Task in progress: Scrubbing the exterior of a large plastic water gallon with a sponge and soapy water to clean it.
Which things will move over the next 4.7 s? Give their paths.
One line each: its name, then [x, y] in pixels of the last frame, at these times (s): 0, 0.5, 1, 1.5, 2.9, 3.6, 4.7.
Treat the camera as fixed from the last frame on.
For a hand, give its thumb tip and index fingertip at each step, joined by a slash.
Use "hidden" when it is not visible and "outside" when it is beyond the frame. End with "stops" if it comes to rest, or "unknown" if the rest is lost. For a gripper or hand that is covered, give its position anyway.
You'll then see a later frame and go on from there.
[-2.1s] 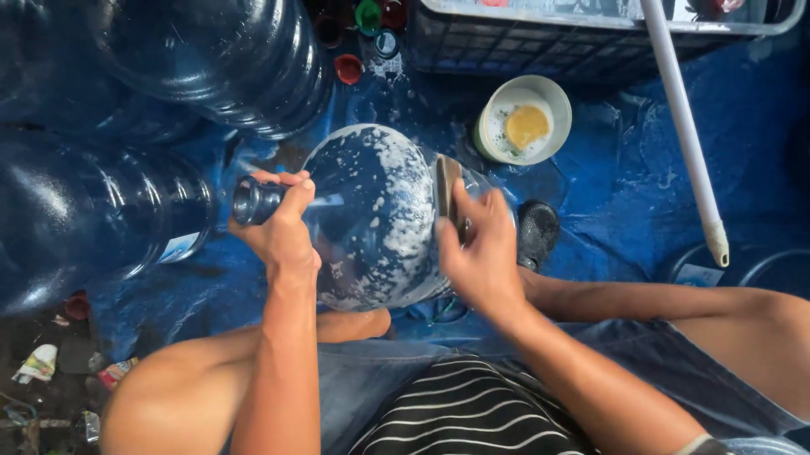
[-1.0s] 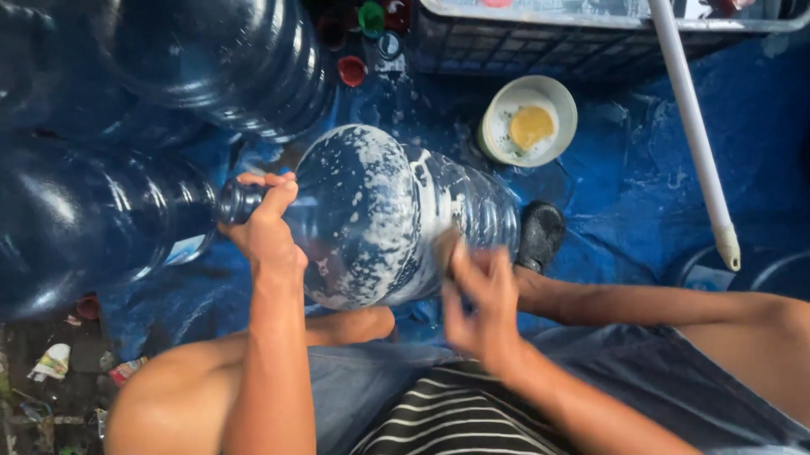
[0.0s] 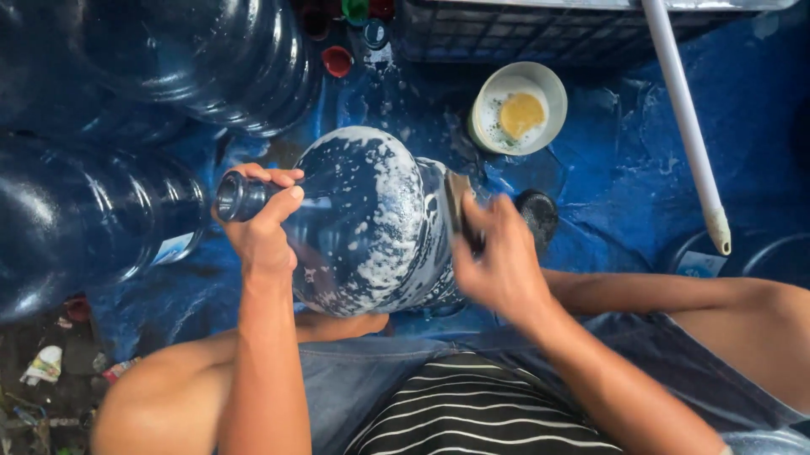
large soapy blue water gallon: [362, 222] [370, 225] [368, 226] [370, 225] [361, 207] [366, 203] [365, 220]
small brown scrubbing sponge: [461, 205] [463, 190] [444, 223] [430, 265] [449, 180] [458, 192] [445, 196]
left hand: [307, 190]/[268, 183] [313, 190]/[276, 185] [312, 194]/[274, 188] [287, 203]/[259, 185] [274, 183]/[235, 188] [278, 178]/[244, 181] [300, 204]/[260, 195]
right hand: [455, 242]/[459, 199] [464, 230]/[456, 192] [444, 265]/[448, 218] [429, 309]/[432, 258] [448, 217]/[457, 172] [444, 217]/[456, 168] [455, 237]/[451, 192]

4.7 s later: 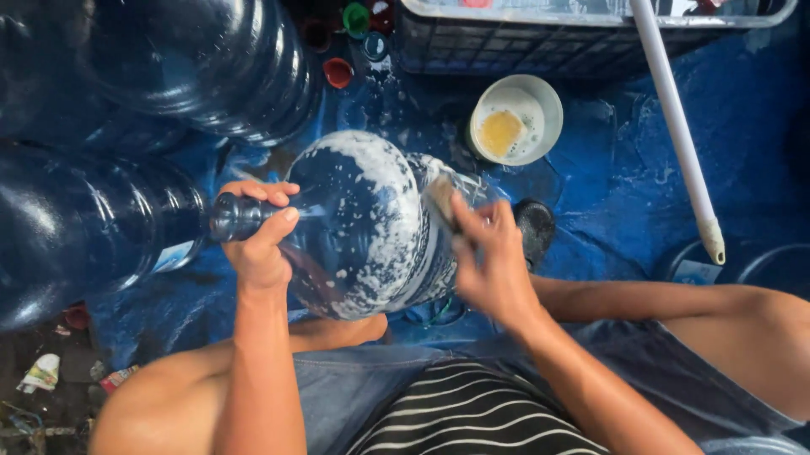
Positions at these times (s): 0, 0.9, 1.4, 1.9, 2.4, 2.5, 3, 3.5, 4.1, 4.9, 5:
large soapy blue water gallon: [364, 225] [375, 241] [364, 214] [369, 218] [367, 213] [372, 211] [372, 220] [372, 218] [375, 222] [339, 217] [343, 217]
small brown scrubbing sponge: [444, 202] [449, 185] [456, 200] [451, 168] [451, 178] [440, 223] [446, 220] [426, 271] [516, 120] [440, 226] [449, 195]
left hand: [300, 209]/[260, 201] [319, 228]/[284, 214] [275, 194]/[243, 200] [287, 199]/[249, 206] [283, 193]/[248, 198] [283, 192]/[248, 195] [298, 199]/[261, 195] [279, 203]/[252, 198] [294, 228]/[251, 209] [230, 187]/[197, 196] [241, 190]/[206, 195]
right hand: [453, 243]/[450, 198] [459, 209]/[455, 181] [449, 241]/[460, 196] [457, 196]/[461, 157] [458, 218]/[454, 175] [448, 262]/[442, 220] [463, 257]/[451, 213] [415, 312]/[429, 259] [522, 140]/[533, 124] [456, 258]/[448, 216] [460, 241]/[451, 199]

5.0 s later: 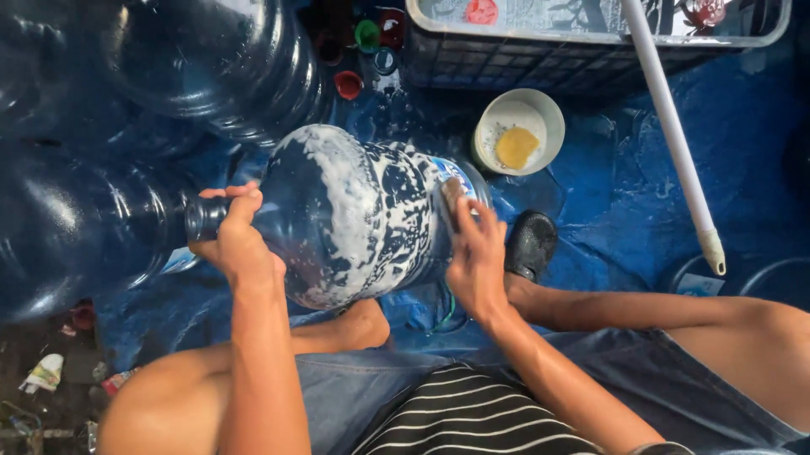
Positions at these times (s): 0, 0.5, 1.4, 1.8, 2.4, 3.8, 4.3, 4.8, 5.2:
large soapy blue water gallon: [349, 216] [354, 212] [359, 216] [359, 217] [357, 220] [366, 221] [360, 231] stops
small brown scrubbing sponge: [453, 198] [447, 230] [460, 178] [448, 171] [443, 200] [461, 241] [456, 241] [435, 223] [432, 195]
left hand: [253, 187]/[220, 190] [261, 179]/[226, 180] [280, 189]/[241, 183] [286, 190]/[244, 182] [271, 183]/[222, 173] [283, 201]/[245, 190] [287, 212]/[249, 202] [289, 208]/[250, 202] [300, 212]/[262, 204]
right hand: [462, 243]/[455, 202] [463, 267]/[452, 230] [473, 225]/[466, 178] [469, 214]/[453, 165] [465, 262]/[453, 204] [473, 287]/[466, 241] [461, 292]/[458, 241] [436, 259]/[438, 216] [436, 234]/[438, 192]

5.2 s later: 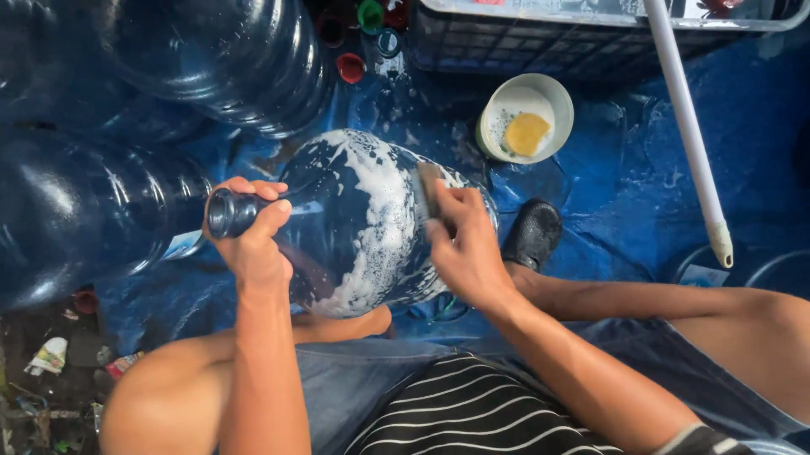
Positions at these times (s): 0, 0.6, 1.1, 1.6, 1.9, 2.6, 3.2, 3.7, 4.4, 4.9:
small brown scrubbing sponge: [429, 188] [434, 221] [453, 229] [455, 201] [459, 197] [431, 208] [435, 214] [428, 224] [453, 225] [442, 174]
left hand: [293, 204]/[253, 196] [298, 195]/[257, 187] [288, 190]/[250, 188] [292, 193]/[251, 190] [296, 198]/[257, 191] [301, 201]/[261, 189] [304, 201]/[263, 196] [283, 195]/[236, 192] [276, 193]/[232, 190] [314, 216]/[271, 200]
right hand: [433, 229]/[436, 185] [422, 264]/[431, 211] [431, 259]/[449, 221] [444, 234]/[457, 196] [450, 233]/[460, 191] [429, 246]/[435, 195] [428, 250]/[436, 204] [428, 260]/[436, 218] [443, 256]/[457, 216] [447, 196]/[441, 166]

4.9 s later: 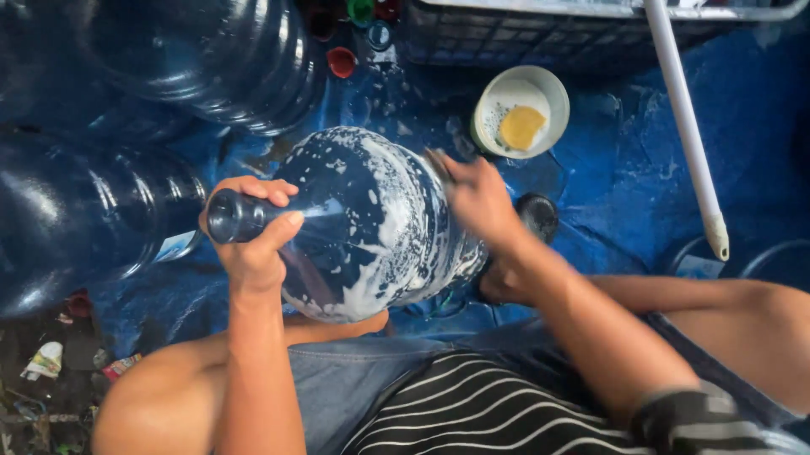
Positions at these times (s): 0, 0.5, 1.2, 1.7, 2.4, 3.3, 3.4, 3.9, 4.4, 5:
large soapy blue water gallon: [362, 225] [353, 211] [362, 223] [354, 215] [378, 204] [349, 203] [348, 205] [341, 203] [346, 204] [344, 216]
small brown scrubbing sponge: [438, 168] [447, 220] [444, 180] [429, 216] [510, 118] [441, 241] [458, 206] [452, 172] [439, 216] [448, 179]
left hand: [308, 214]/[264, 199] [278, 195]/[233, 190] [324, 208]/[280, 199] [288, 201]/[240, 194] [299, 217]/[238, 136] [239, 175]/[205, 176] [241, 176]/[206, 175] [243, 175]/[207, 169] [241, 180]/[203, 171] [263, 192]/[221, 177]
right hand: [444, 191]/[437, 160] [435, 249]/[457, 210] [445, 215]/[446, 173] [425, 245]/[431, 201] [522, 129]/[518, 122] [453, 274]/[449, 236] [462, 235]/[465, 194] [461, 211]/[458, 163] [456, 253]/[444, 208] [459, 215]/[452, 171]

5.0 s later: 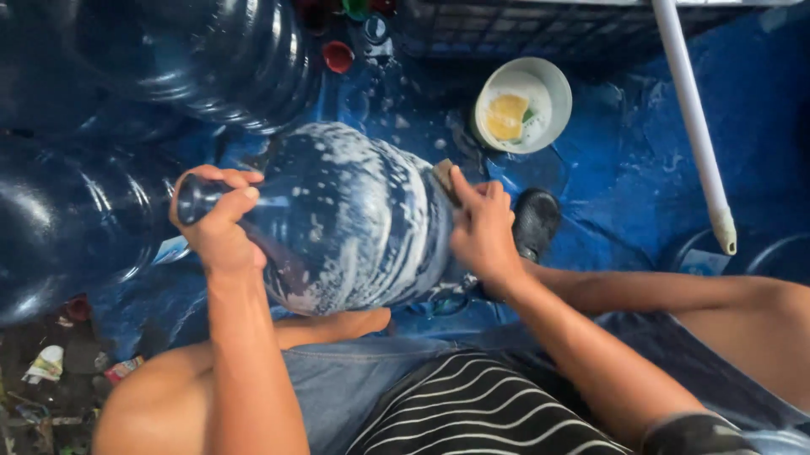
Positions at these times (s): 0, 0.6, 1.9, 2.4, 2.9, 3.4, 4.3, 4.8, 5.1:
large soapy blue water gallon: [342, 220] [347, 212] [350, 209] [361, 212] [360, 214] [359, 211] [361, 217] [374, 228] [367, 232]
small brown scrubbing sponge: [447, 181] [438, 235] [447, 222] [466, 234] [470, 190] [461, 177] [454, 203] [455, 251] [454, 210]
left hand: [261, 197]/[218, 183] [248, 191]/[211, 180] [248, 193]/[207, 183] [266, 205]/[224, 190] [271, 206]/[229, 187] [268, 202]/[227, 183] [258, 177]/[225, 180] [278, 192]/[246, 190] [279, 196]/[250, 192]
right hand: [459, 217]/[451, 173] [452, 277]/[445, 227] [454, 261]/[454, 218] [464, 271]/[471, 225] [471, 230]/[472, 184] [467, 218]/[465, 171] [460, 243]/[459, 192] [463, 294]/[461, 243] [462, 249]/[458, 197]

